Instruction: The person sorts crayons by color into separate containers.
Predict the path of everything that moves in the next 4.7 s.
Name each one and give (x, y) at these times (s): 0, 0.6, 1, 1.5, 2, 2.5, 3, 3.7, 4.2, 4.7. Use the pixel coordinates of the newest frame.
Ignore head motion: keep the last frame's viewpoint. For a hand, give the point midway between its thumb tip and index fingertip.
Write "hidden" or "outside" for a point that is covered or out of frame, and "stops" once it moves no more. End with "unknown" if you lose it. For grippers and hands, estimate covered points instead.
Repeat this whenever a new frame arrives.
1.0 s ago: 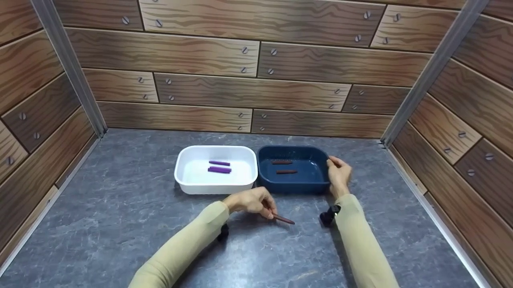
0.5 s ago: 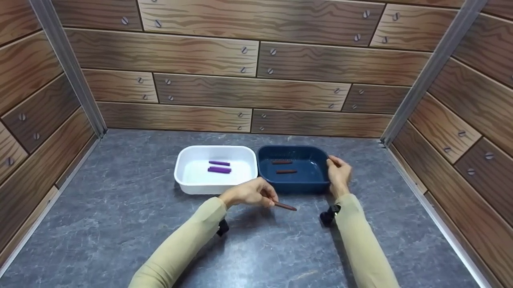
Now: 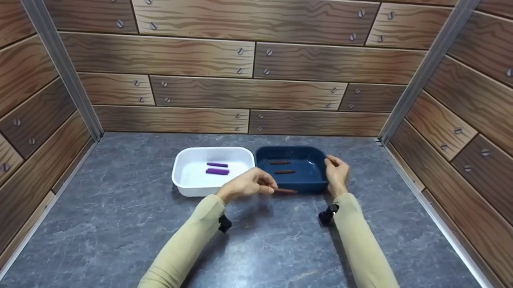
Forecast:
brown crayon: (285, 190) (281, 178) (282, 173) (284, 167) (285, 163) (289, 157) (287, 153) (286, 152) hidden hidden
left hand: (282, 194) (280, 183) (282, 178) (284, 173) (286, 168) (288, 163) stops

